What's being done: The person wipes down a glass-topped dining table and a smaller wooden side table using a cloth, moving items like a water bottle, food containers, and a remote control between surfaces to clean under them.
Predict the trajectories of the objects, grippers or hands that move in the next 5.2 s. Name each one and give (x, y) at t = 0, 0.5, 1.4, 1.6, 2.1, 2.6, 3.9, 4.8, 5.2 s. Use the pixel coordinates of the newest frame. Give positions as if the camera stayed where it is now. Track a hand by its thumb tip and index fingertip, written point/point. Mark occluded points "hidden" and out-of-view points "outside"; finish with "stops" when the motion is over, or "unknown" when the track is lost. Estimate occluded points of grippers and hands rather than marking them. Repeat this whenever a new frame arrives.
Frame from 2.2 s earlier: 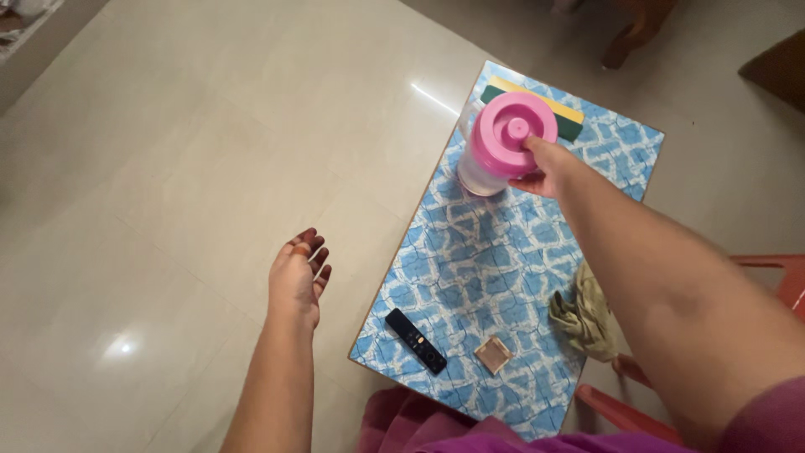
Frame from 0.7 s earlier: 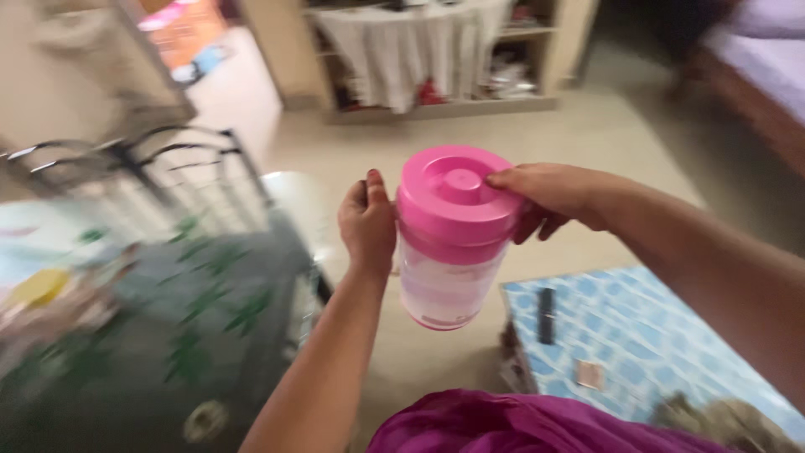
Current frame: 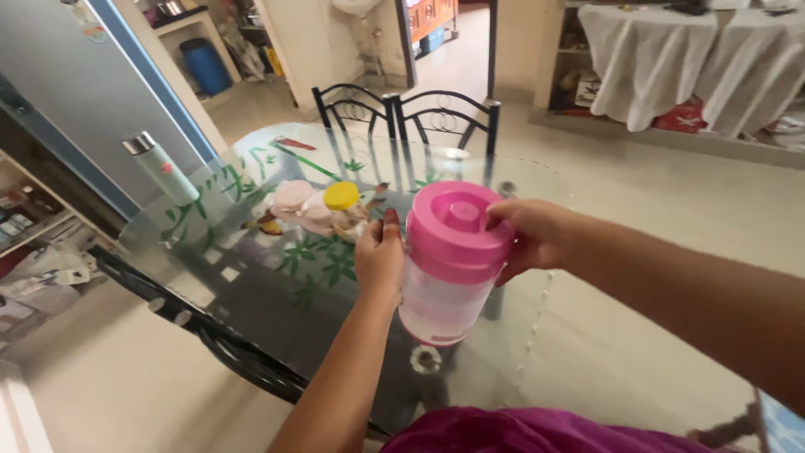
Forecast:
clear pitcher with pink lid: (453, 264) (377, 223) (248, 139) stops
pale green bottle with steel cap: (161, 169) (161, 169) (161, 169) (161, 169) (161, 169) (161, 169) (125, 93) (142, 97) (117, 98)
left hand: (390, 212)/(400, 236) (339, 226)/(346, 224) (257, 202)/(260, 207) (180, 185)/(184, 185) outside outside (20, 84)/(24, 85) (89, 94)/(96, 96) (104, 90)/(113, 91)
right hand: (489, 219)/(485, 228) (400, 201)/(400, 197) (330, 148)/(338, 129) (281, 131)/(283, 108) (134, 131)/(134, 124) (135, 85)/(137, 82) (132, 87)/(158, 62) (211, 102)/(243, 84) (227, 103)/(263, 84)

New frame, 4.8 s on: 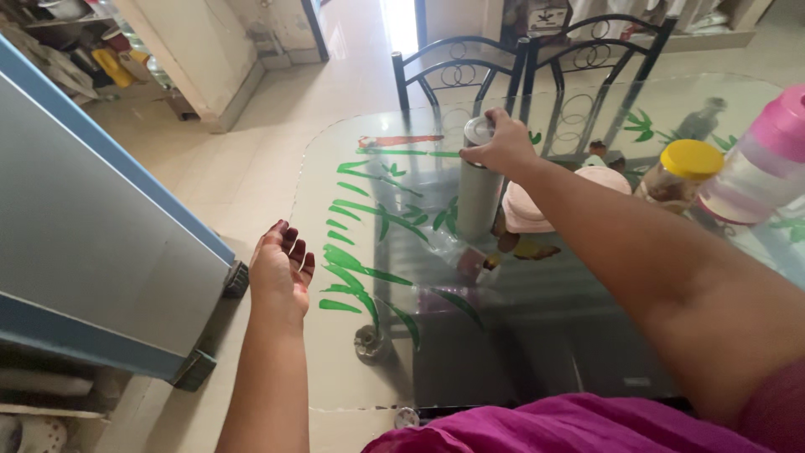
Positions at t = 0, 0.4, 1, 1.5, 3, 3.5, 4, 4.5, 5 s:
pale green bottle with steel cap: (478, 182) (506, 198) (506, 198) hidden hidden hidden hidden hidden hidden
black remote control: hidden hidden hidden outside outside outside outside outside (772, 129)
small folded banknote: hidden hidden outside outside outside outside outside outside (757, 144)
left hand: (280, 224)/(282, 223) (316, 205)/(319, 201) (661, 179)/(674, 171) outside outside outside outside outside (745, 144)/(734, 153)
right hand: (464, 154)/(490, 112) (499, 146)/(536, 100) outside outside outside outside outside outside outside

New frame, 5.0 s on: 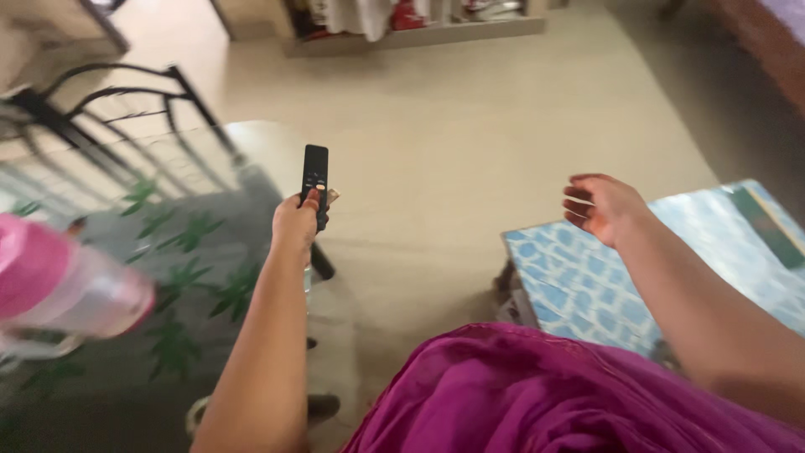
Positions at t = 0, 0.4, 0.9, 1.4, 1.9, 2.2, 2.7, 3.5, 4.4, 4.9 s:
black remote control: (314, 186) (279, 258) (283, 258) hidden hidden hidden hidden hidden hidden hidden
small folded banknote: (332, 196) (297, 267) (296, 273) hidden hidden hidden hidden hidden hidden hidden
olive green cloth: (758, 333) (758, 333) (758, 333) (758, 333) (758, 333) (750, 338) (650, 312) (658, 317) (604, 307) (746, 284)
left hand: (318, 197)/(321, 204) (284, 267)/(276, 266) (286, 274)/(272, 274) (405, 182)/(394, 168) (571, 249)/(559, 244) (559, 286)/(538, 289) (524, 293)/(515, 295) (539, 269)/(507, 269) (570, 271)/(521, 276) (568, 274)/(517, 277)
right hand: (579, 185)/(574, 182) (531, 201)/(527, 200) (545, 202)/(542, 201) (704, 274)/(696, 271) (771, 355)/(780, 369) (715, 336)/(757, 327) (619, 334)/(614, 314) (617, 334)/(622, 304) (577, 315)/(574, 302) (719, 282)/(744, 265)

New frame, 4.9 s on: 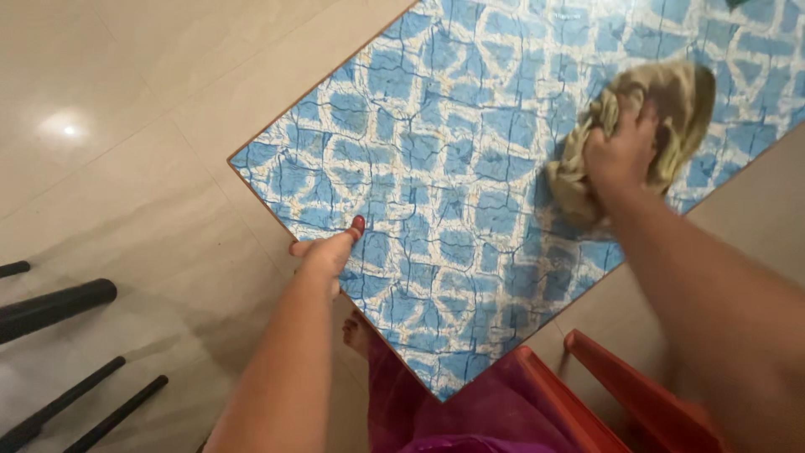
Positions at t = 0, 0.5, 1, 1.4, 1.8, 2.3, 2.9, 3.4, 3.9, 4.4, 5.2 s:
olive green cloth: (631, 141) (436, 241) (550, 141) (427, 177) (461, 99) (388, 100) (367, 228) (559, 157) (422, 309) (616, 208) (649, 203)
left hand: (364, 222)/(296, 253) (358, 220)/(303, 248) (359, 220)/(296, 254) (253, 211)/(259, 213) (255, 210)/(250, 204) (257, 206)/(250, 198) (255, 201)/(248, 194) (329, 227)/(244, 203) (376, 258)/(288, 240) (378, 259)/(272, 227) (360, 236)/(240, 241)
right hand: (592, 136)/(627, 90) (428, 269)/(402, 238) (509, 141)/(510, 106) (403, 189)/(400, 175) (394, 121)/(407, 88) (356, 129)/(339, 103) (330, 250)/(325, 211) (536, 176)/(539, 128) (410, 340)/(389, 308) (598, 219)/(613, 180) (620, 206)/(663, 166)

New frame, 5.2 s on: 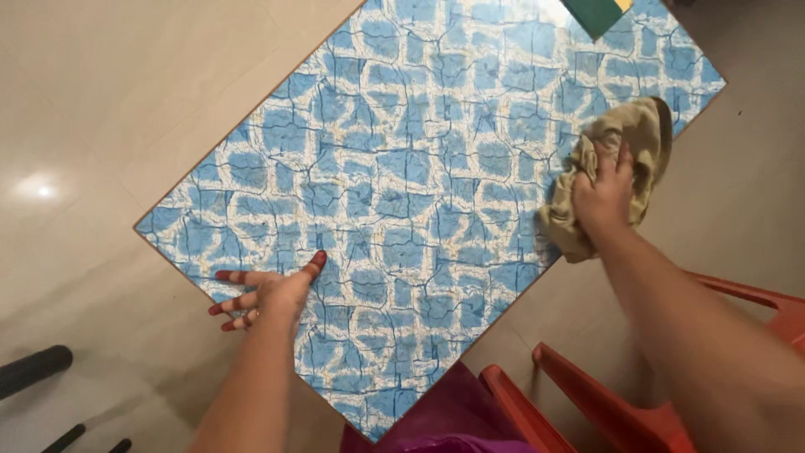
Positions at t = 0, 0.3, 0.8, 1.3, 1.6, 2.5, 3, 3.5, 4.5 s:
olive green cloth: (608, 175) (400, 268) (401, 295) (401, 295) (401, 295) (435, 244) (623, 119) (427, 277) (501, 167)
green and yellow envelope: (597, 14) (597, 14) (597, 14) outside outside (234, 266) (224, 267) (234, 272) (243, 280)
left hand: (324, 257)/(214, 280) (320, 261)/(218, 281) (354, 219)/(275, 241) (382, 208)/(288, 224) (391, 208)/(294, 225) (329, 305)/(284, 287) (364, 317)/(283, 270) (363, 324)/(286, 277) (406, 263)/(298, 237)
right hand: (565, 186)/(598, 142) (395, 290)/(390, 275) (530, 158)/(531, 151) (577, 32)/(621, 4) (526, 66)/(540, 40) (386, 301)/(362, 249) (576, 126)/(592, 75) (436, 313)/(409, 291) (500, 161)/(491, 149)

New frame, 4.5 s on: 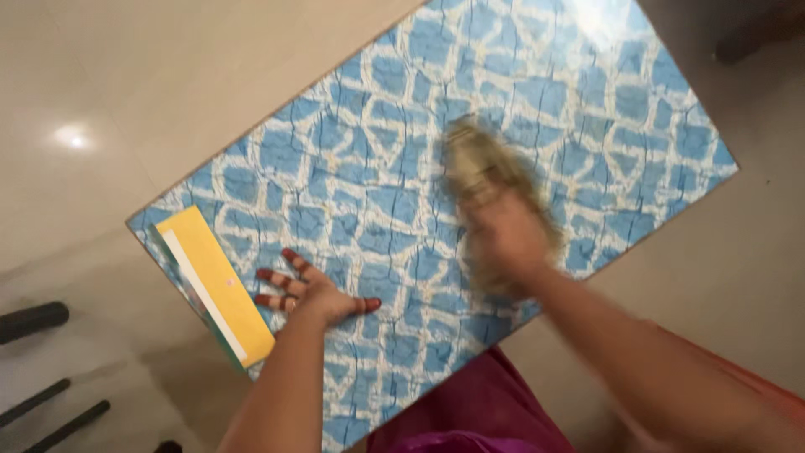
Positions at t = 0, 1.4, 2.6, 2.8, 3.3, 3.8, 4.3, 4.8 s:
olive green cloth: (501, 208) (464, 161) (398, 240) (438, 203) (611, 170) (505, 228) (629, 202) (448, 254)
left hand: (379, 298)/(280, 249) (393, 288)/(291, 244) (390, 295)/(288, 247) (386, 296)/(286, 246) (385, 296)/(284, 247) (372, 304)/(273, 255) (375, 306)/(277, 256) (275, 320)/(228, 299)
right hand: (492, 219)/(487, 203) (451, 155)/(432, 131) (397, 248)/(385, 201) (449, 209)/(426, 196) (570, 169)/(606, 146) (512, 263)/(497, 242) (587, 208)/(637, 176) (442, 320)/(429, 291)

